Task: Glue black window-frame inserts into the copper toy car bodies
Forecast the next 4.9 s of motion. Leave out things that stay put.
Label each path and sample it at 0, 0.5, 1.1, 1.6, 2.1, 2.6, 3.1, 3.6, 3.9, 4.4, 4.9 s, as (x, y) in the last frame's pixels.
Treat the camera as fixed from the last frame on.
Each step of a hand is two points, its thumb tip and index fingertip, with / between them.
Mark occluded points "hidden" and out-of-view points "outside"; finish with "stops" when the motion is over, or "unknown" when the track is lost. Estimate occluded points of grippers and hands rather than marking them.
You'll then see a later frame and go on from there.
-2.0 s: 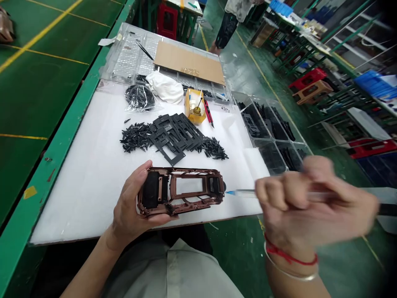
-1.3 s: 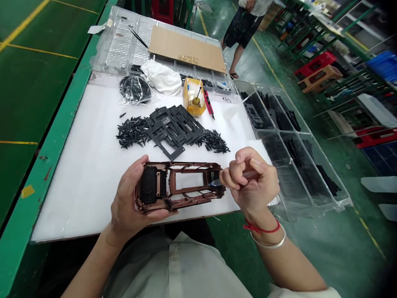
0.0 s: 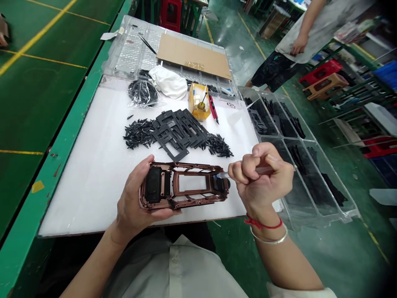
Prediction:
glue syringe with blue tip: (249, 172) (245, 169) (244, 171) (273, 168) (300, 166) (295, 165) stops
left hand: (178, 210)/(152, 159) (178, 209)/(152, 158) (177, 208)/(149, 159) (171, 196)/(141, 154) (164, 191)/(133, 154) (160, 187)/(131, 147) (160, 189)/(133, 149) (155, 195)/(128, 154) (142, 187)/(138, 167) (137, 181)/(138, 167) (134, 174)/(138, 164)
right hand: (268, 152)/(259, 158) (254, 152)/(245, 156) (253, 154)/(244, 158) unknown

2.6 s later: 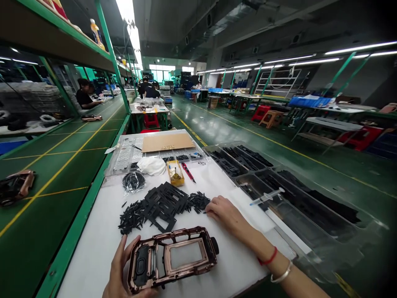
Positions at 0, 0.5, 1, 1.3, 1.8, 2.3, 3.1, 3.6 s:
copper toy car body: (172, 258) (172, 257) (173, 256) (174, 254) (177, 255) (175, 250) (171, 256) (174, 256)
black window-frame insert: (161, 218) (161, 218) (161, 218) (161, 218) (161, 218) (163, 219) (176, 252) (176, 257)
left hand: (152, 273)/(124, 234) (152, 275)/(125, 235) (147, 285)/(120, 243) (132, 277)/(127, 253) (129, 273)/(129, 254) (126, 265)/(130, 251) (140, 287)/(139, 264) (165, 294)/(164, 270)
right hand: (210, 210)/(208, 214) (207, 209)/(209, 214) (198, 228)/(196, 225) (193, 232)/(190, 234) (185, 206)/(184, 209) (156, 208)/(156, 211) (180, 254)/(182, 258) (181, 261)/(184, 261)

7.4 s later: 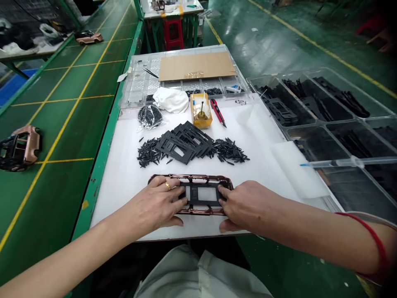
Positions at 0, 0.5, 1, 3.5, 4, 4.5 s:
copper toy car body: (192, 195) (191, 198) (188, 196) (176, 178) (184, 185) (193, 195)
left hand: (184, 220)/(187, 201) (165, 218)/(144, 176) (166, 208)/(145, 173) (181, 205)/(179, 205) unknown
right hand: (223, 225)/(230, 208) (212, 238)/(187, 198) (212, 239)/(187, 200) unknown

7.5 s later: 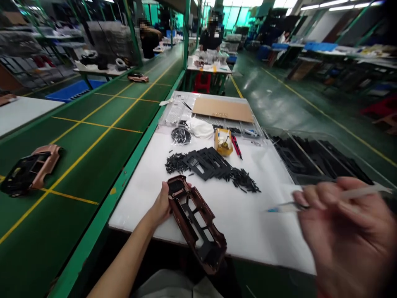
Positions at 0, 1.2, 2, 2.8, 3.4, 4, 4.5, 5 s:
copper toy car body: (195, 223) (192, 215) (192, 215) (188, 223) (178, 225) (177, 222) stops
glue syringe with blue tip: hidden (203, 188) (202, 189) (228, 211) (201, 224) (194, 220) (192, 219) (195, 220)
black window-frame insert: (198, 222) (195, 213) (195, 213) (191, 228) (183, 224) (180, 221) stops
left hand: (165, 180)/(187, 183) (165, 180)/(185, 178) (165, 180)/(185, 179) (157, 180)/(179, 179) (143, 199)/(166, 187) stops

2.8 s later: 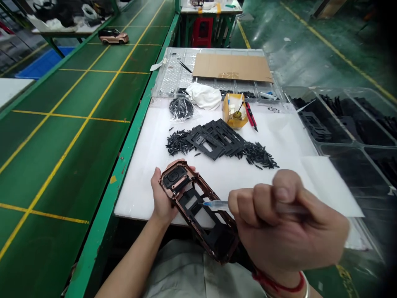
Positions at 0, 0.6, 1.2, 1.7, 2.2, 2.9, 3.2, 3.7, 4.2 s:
copper toy car body: (198, 211) (188, 217) (186, 214) stops
glue syringe with blue tip: (257, 208) (221, 226) (210, 221) (207, 219) (211, 221) (207, 218) (208, 218) (216, 218) (208, 217)
black window-frame insert: (203, 216) (194, 215) (190, 212) (188, 212) (189, 213) (188, 211) (188, 210) (191, 211) (188, 210)
left hand: (158, 167)/(183, 162) (142, 193)/(170, 175) stops
right hand: (306, 187)/(287, 202) (234, 203)/(223, 216) (224, 203)/(212, 216) (216, 199)/(204, 208) (224, 198)/(214, 206) (217, 199)/(210, 204) (217, 198)/(210, 206) (228, 196)/(222, 203) (218, 198)/(210, 206)

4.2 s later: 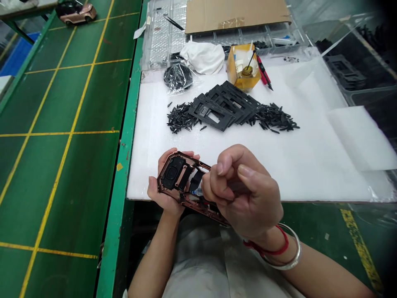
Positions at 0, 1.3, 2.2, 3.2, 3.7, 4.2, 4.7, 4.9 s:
copper toy car body: (197, 188) (197, 188) (199, 189) (208, 195) (188, 188) (199, 189) (209, 194) (215, 187)
glue syringe with blue tip: (226, 187) (227, 186) (231, 185) outside outside outside stops
black window-frame insert: (201, 185) (200, 184) (202, 185) (216, 193) (207, 192) (214, 192) (218, 194) (226, 185)
left hand: (149, 174)/(175, 153) (148, 173)/(174, 153) (149, 173)/(174, 151) (154, 170)/(172, 151) (145, 176)/(158, 158) (156, 168)/(166, 155) (154, 170)/(167, 154) (155, 166)/(168, 148)

